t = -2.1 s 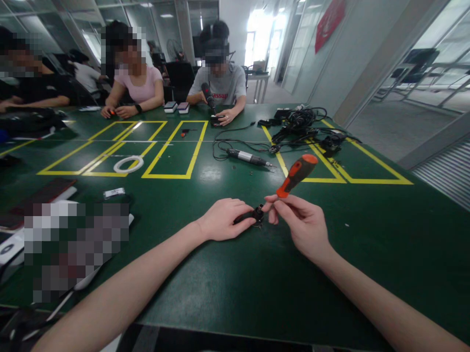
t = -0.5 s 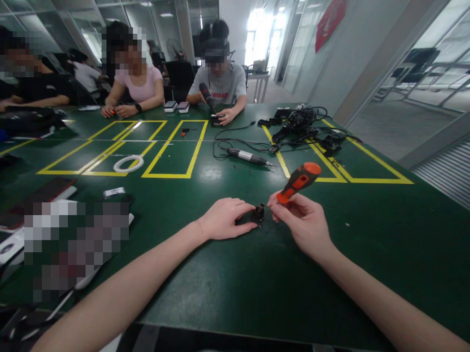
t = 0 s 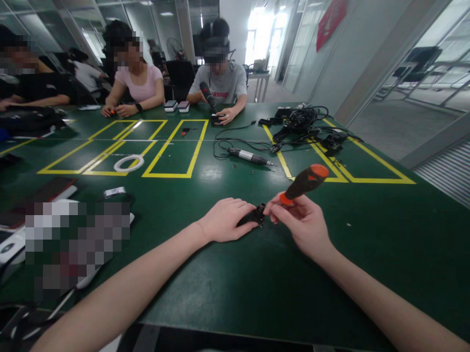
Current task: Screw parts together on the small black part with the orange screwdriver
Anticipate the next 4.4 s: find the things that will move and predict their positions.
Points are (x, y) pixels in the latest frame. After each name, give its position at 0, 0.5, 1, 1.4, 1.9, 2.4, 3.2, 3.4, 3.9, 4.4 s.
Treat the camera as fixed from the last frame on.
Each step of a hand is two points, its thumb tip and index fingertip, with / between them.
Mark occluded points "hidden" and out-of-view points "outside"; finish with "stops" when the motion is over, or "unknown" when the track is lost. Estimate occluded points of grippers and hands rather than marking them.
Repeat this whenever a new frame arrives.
orange and black screwdriver: (296, 190) (292, 183) (288, 193) (291, 194) (306, 182) (304, 172) (302, 186) (299, 184) (288, 186) (290, 183)
right hand: (270, 206)/(272, 206) (273, 202)/(265, 203) (267, 207)/(269, 214) (273, 205)/(271, 210) (277, 199)/(280, 201) (281, 192)/(274, 199) (274, 200)/(272, 211) (270, 202)/(267, 209) (264, 207)/(265, 212) (265, 207)/(270, 208)

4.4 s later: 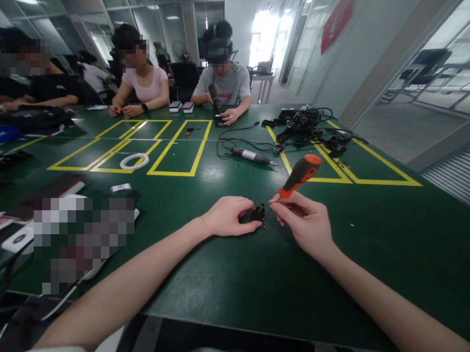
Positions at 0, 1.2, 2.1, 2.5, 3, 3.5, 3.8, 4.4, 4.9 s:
orange and black screwdriver: (293, 182) (300, 187) (295, 178) (291, 181) (292, 184) (293, 181) (303, 186) (302, 187) (298, 185)
left hand: (261, 225)/(246, 221) (262, 226)/(255, 218) stops

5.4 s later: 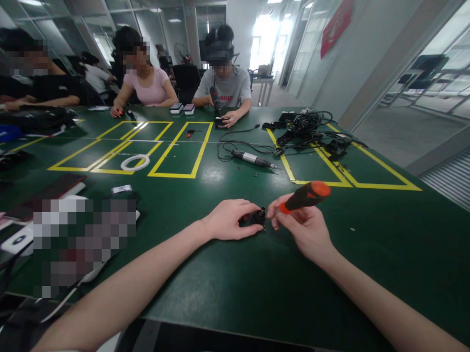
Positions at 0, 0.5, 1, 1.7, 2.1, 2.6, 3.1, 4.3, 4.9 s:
orange and black screwdriver: (295, 202) (298, 193) (296, 197) (293, 193) (297, 191) (292, 190) (293, 192) (291, 189) (293, 185)

